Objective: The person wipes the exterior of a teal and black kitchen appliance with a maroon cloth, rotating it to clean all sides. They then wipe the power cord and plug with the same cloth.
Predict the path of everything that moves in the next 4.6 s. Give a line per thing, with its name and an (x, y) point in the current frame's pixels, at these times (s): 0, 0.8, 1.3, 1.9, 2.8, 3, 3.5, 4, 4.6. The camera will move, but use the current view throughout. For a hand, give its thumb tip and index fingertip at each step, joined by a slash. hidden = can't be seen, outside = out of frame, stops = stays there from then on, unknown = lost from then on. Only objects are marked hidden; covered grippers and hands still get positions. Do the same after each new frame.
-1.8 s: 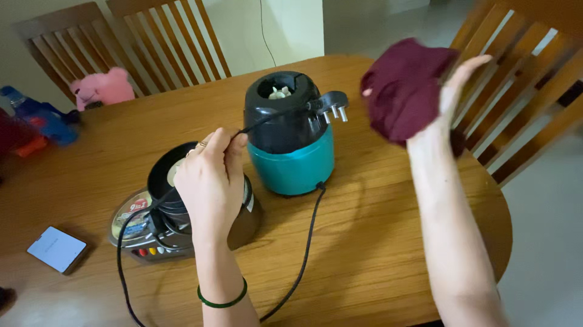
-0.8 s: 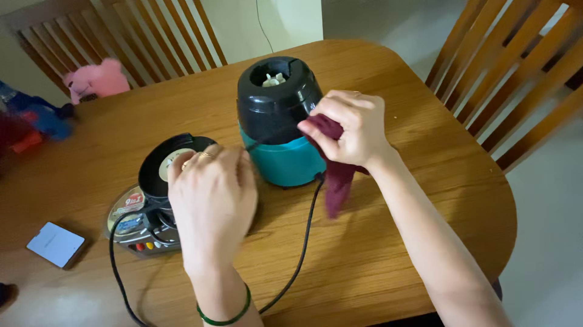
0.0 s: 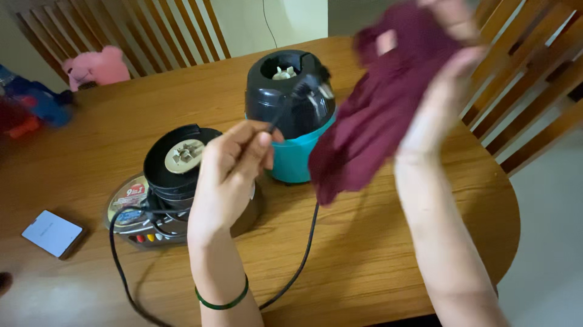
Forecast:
maroon cloth: (383, 104) (331, 181) (433, 100) (331, 131) (349, 147) (322, 124) (330, 132) (320, 118) (351, 121)
black power cord with three-pin plug: (314, 82) (321, 122) (295, 57) (276, 63) (322, 100) (326, 107) (326, 111) (322, 104) (341, 111)
left hand: (272, 135)/(283, 141) (304, 148)/(316, 134) (265, 113)/(267, 111) (271, 105)/(287, 132) (323, 130)/(327, 139) (336, 147)/(337, 143) (317, 141)/(326, 124) (313, 154)/(316, 129) (327, 139)/(322, 121)
right hand: (479, 60)/(439, 25) (349, 94)/(329, 114) (469, 45)/(453, 30) (340, 87)/(334, 71) (317, 120)/(360, 34) (326, 112)/(335, 80) (335, 120)/(337, 83) (326, 104)/(330, 74) (365, 108)/(352, 72)

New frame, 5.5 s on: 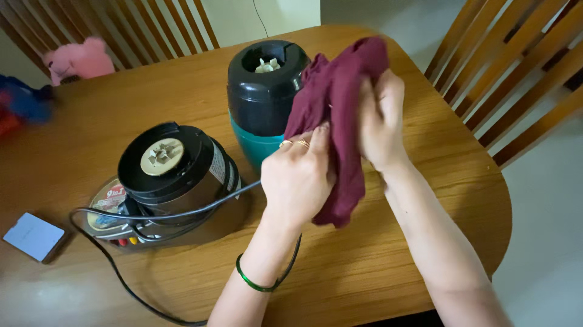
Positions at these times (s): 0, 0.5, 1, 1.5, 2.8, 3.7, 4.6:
maroon cloth: (339, 123) (346, 123) (349, 146) (345, 137) (331, 137) (334, 138) (327, 136)
black power cord with three-pin plug: (330, 114) (327, 109) (332, 118) (323, 107) (314, 129) (309, 100) (305, 111)
left hand: (318, 158)/(321, 124) (320, 132)/(326, 150) (309, 138)/(318, 169) (323, 138)/(307, 147) (303, 136)/(302, 173) (297, 119)/(293, 141) (293, 129)/(279, 141)
right hand: (361, 85)/(361, 77) (340, 101)/(323, 70) (341, 110)/(327, 84) (356, 90)/(346, 93) (331, 135)/(327, 104) (324, 102)/(331, 31) (319, 123)/(326, 62)

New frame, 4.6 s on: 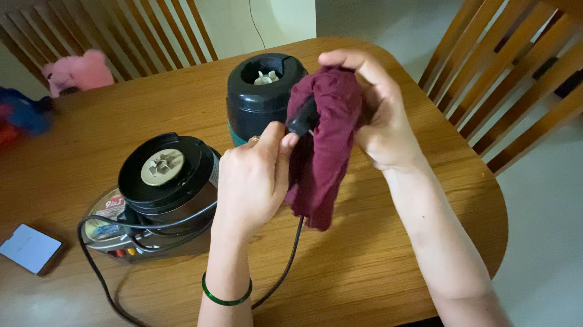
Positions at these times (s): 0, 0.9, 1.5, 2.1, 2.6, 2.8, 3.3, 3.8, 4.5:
maroon cloth: (326, 141) (335, 152) (324, 154) (342, 149) (417, 108) (349, 150) (333, 146) (378, 121) (349, 146)
black power cord with three-pin plug: (304, 116) (311, 128) (299, 121) (314, 120) (289, 96) (307, 103) (314, 107) (322, 116) (320, 110)
left hand: (292, 133)/(278, 145) (309, 139)/(285, 148) (298, 133)/(274, 148) (287, 131)/(280, 149) (263, 109)/(280, 143) (288, 114)/(309, 141) (297, 125)/(304, 156) (292, 129)/(304, 168) (296, 125)/(306, 162)
right hand: (318, 127)/(325, 68) (326, 122)/(322, 97) (317, 111)/(312, 104) (326, 99)/(315, 88) (350, 93)/(349, 64) (323, 109)/(325, 65) (314, 151)/(320, 74) (378, 77)/(361, 64) (345, 98)/(326, 83)

